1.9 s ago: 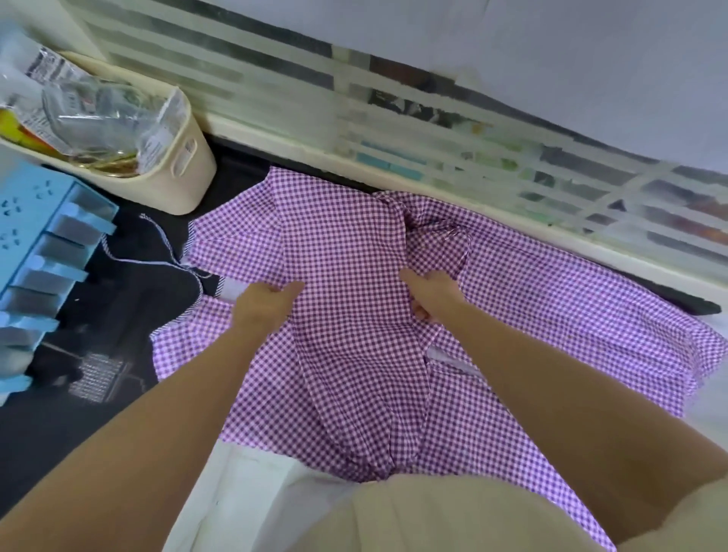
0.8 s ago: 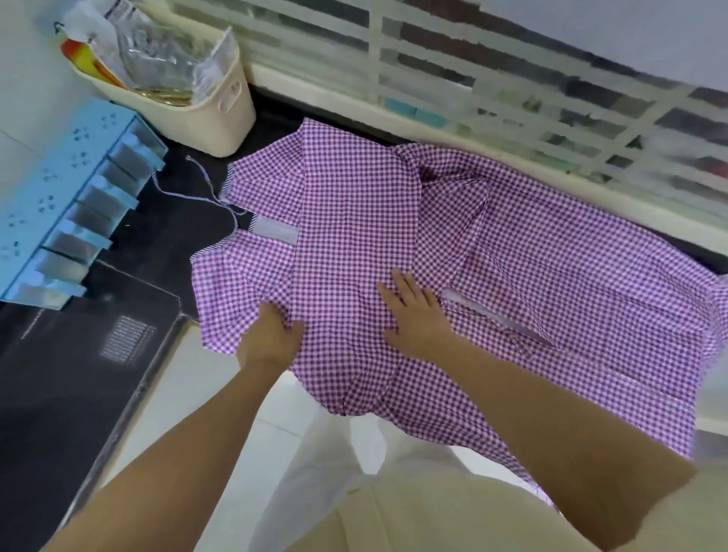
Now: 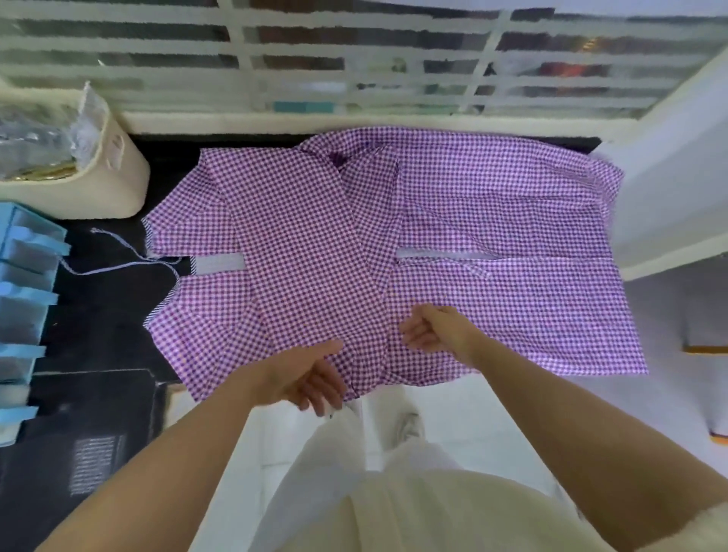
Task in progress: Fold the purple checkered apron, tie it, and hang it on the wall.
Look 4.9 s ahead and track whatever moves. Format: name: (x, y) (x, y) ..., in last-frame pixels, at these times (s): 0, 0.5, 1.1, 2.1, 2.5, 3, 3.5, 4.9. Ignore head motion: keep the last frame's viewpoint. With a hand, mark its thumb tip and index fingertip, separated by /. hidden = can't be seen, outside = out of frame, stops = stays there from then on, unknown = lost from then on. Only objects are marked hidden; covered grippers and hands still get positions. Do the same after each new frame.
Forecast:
purple checkered apron: (398, 256) (399, 257) (415, 286) (406, 249) (388, 216) (395, 220) (400, 206) (456, 203)
left hand: (343, 345)/(344, 394) (319, 357)/(319, 358) (301, 398)/(299, 386) (278, 205)/(269, 213) (294, 147)/(297, 156) (418, 222)/(416, 184) (501, 225)/(486, 190) (576, 253)/(539, 212)
right hand: (412, 313)/(402, 331) (544, 356)/(533, 356) (570, 383)/(575, 381) (622, 202)/(614, 211) (560, 161)/(557, 167) (523, 201)/(519, 191) (601, 229)/(628, 216) (643, 235)/(633, 265)

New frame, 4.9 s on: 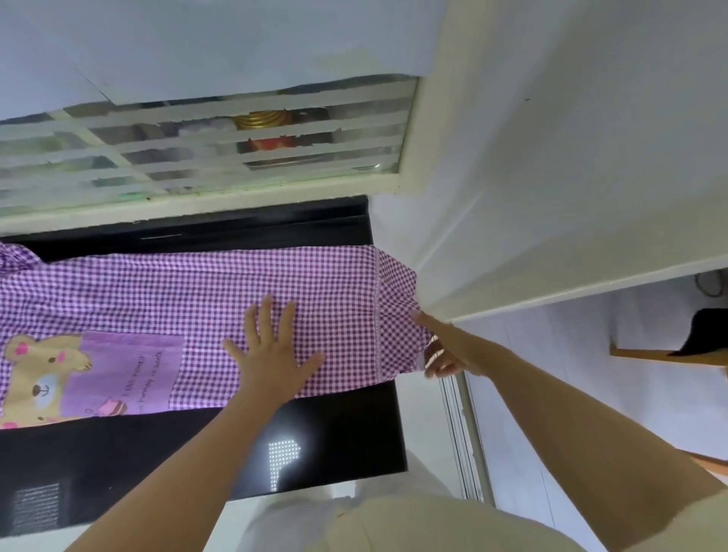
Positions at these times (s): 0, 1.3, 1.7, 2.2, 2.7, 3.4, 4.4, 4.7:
purple checkered apron: (125, 330) (144, 332) (154, 325) (131, 326) (106, 340) (83, 366) (65, 357) (27, 382)
left hand: (325, 349)/(287, 299) (308, 291)/(301, 263) (300, 300)/(287, 267) (216, 359)/(212, 335) outside outside outside outside
right hand: (409, 316)/(413, 346) (392, 264)/(388, 246) (395, 243)/(391, 238) (285, 330)/(284, 302) (80, 390)/(67, 341) (40, 332)/(26, 298) outside outside

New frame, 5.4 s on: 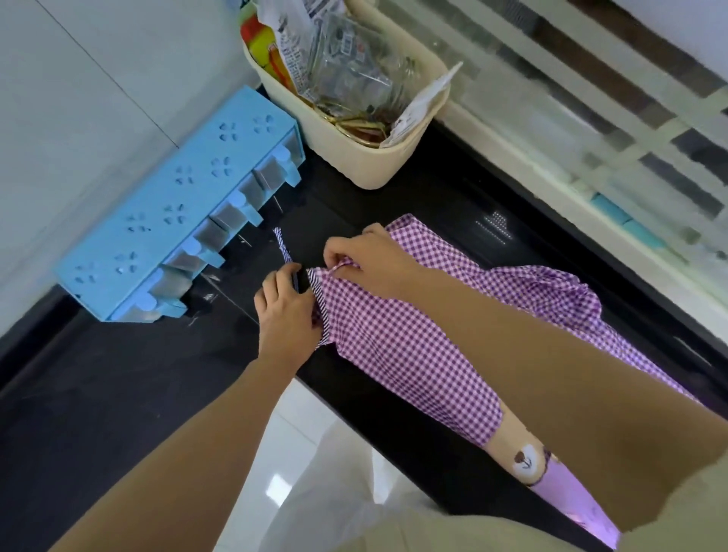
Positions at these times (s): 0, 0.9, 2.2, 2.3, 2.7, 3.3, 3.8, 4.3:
purple checkered apron: (512, 376) (538, 355) (486, 362) (485, 363) (475, 361) (507, 362) stops
left hand: (325, 314)/(312, 291) (296, 294)/(293, 292) (297, 219)/(289, 222) (288, 210)/(284, 214) (379, 273)/(374, 235) (393, 280)/(391, 239) (452, 329)/(453, 285) (580, 455)/(570, 399)
right hand: (333, 266)/(331, 265) (384, 304)/(390, 259) (381, 200)/(381, 184) (381, 203)/(384, 193) (378, 202)/(380, 188) (461, 295)/(478, 257) (552, 379)/(568, 342) (682, 518)/(711, 491)

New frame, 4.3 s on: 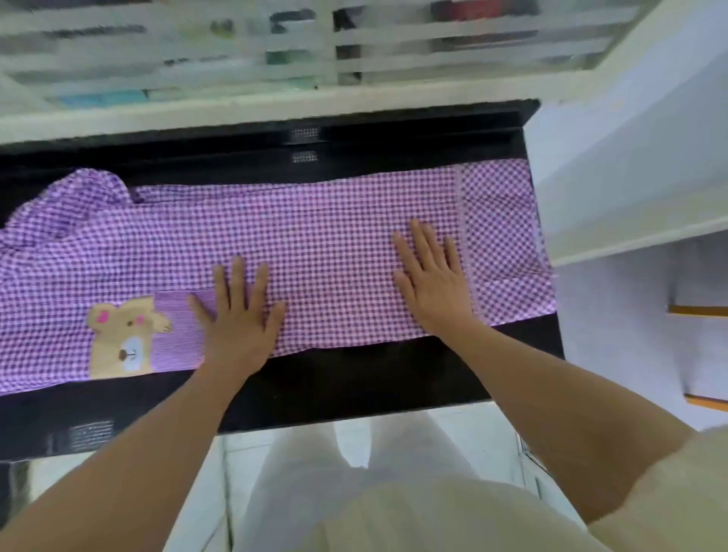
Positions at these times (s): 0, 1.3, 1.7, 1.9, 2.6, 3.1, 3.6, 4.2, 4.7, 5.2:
purple checkered apron: (216, 273) (280, 282) (256, 271) (203, 282) (174, 289) (182, 283) (172, 287) (140, 309) (215, 305) (249, 307)
left hand: (276, 302)/(256, 265) (453, 307)/(427, 264) (367, 240)/(397, 246) (237, 229)/(298, 256) outside outside outside (52, 341)/(27, 303) (177, 326)/(155, 289) (144, 354)/(87, 351)
right hand: (400, 271)/(407, 231) (556, 256)/(556, 258) (431, 233)/(427, 238) (271, 267)/(268, 216) outside outside outside (122, 309)/(119, 261) (242, 294)/(253, 258) (163, 258)/(167, 251)

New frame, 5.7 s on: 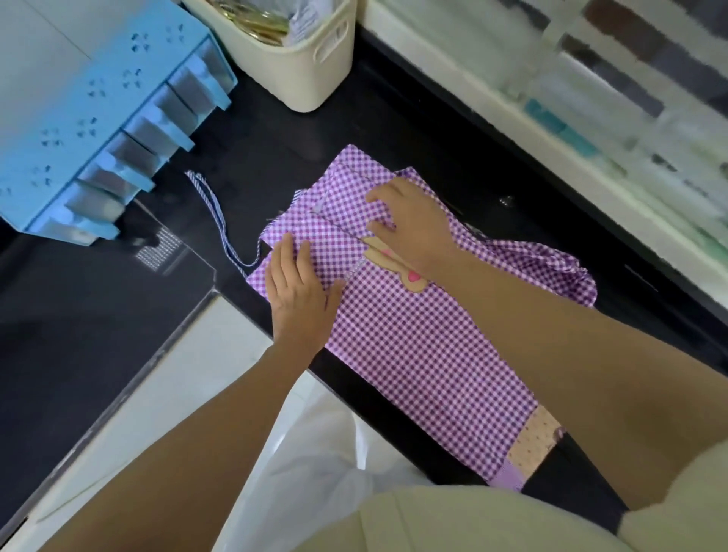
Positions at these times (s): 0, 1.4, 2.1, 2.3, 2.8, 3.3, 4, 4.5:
left hand: (343, 273)/(303, 247) (369, 190)/(363, 170) (420, 237)/(422, 226) (430, 242)/(434, 219) (445, 251)/(463, 215) (467, 264)/(476, 249) (392, 192)/(359, 165) (364, 204)/(351, 180)
right hand: (371, 224)/(372, 201) (472, 224)/(472, 228) (530, 308)/(532, 298) (531, 305)/(531, 303) (552, 308)/(553, 305) (535, 310)/(534, 295) (502, 271)/(489, 262) (479, 248)/(470, 254)

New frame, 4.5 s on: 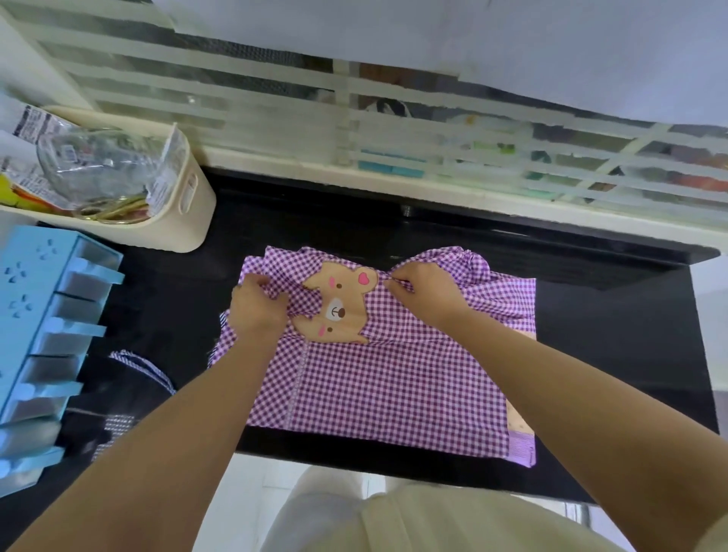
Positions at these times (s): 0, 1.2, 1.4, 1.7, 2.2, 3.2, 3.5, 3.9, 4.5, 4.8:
purple checkered apron: (381, 353) (392, 374) (388, 374) (377, 374) (368, 357) (357, 341) (354, 344) (367, 343) (372, 347) (382, 348)
left hand: (284, 293)/(264, 280) (239, 303)/(240, 306) (248, 300)/(232, 288) (234, 296)/(215, 276) (270, 255)/(274, 259) (353, 326)/(345, 277) (466, 386)/(471, 340) (506, 387)/(480, 331) (505, 388)/(478, 335) (469, 353)/(442, 314)
right hand: (388, 279)/(387, 286) (387, 299)/(390, 309) (361, 310)/(361, 303) (328, 309)/(330, 321) (335, 292)/(297, 292) (468, 293)/(462, 289) (503, 308)/(500, 304) (498, 308)/(498, 304) (505, 300)/(502, 293) (475, 311)/(459, 282)

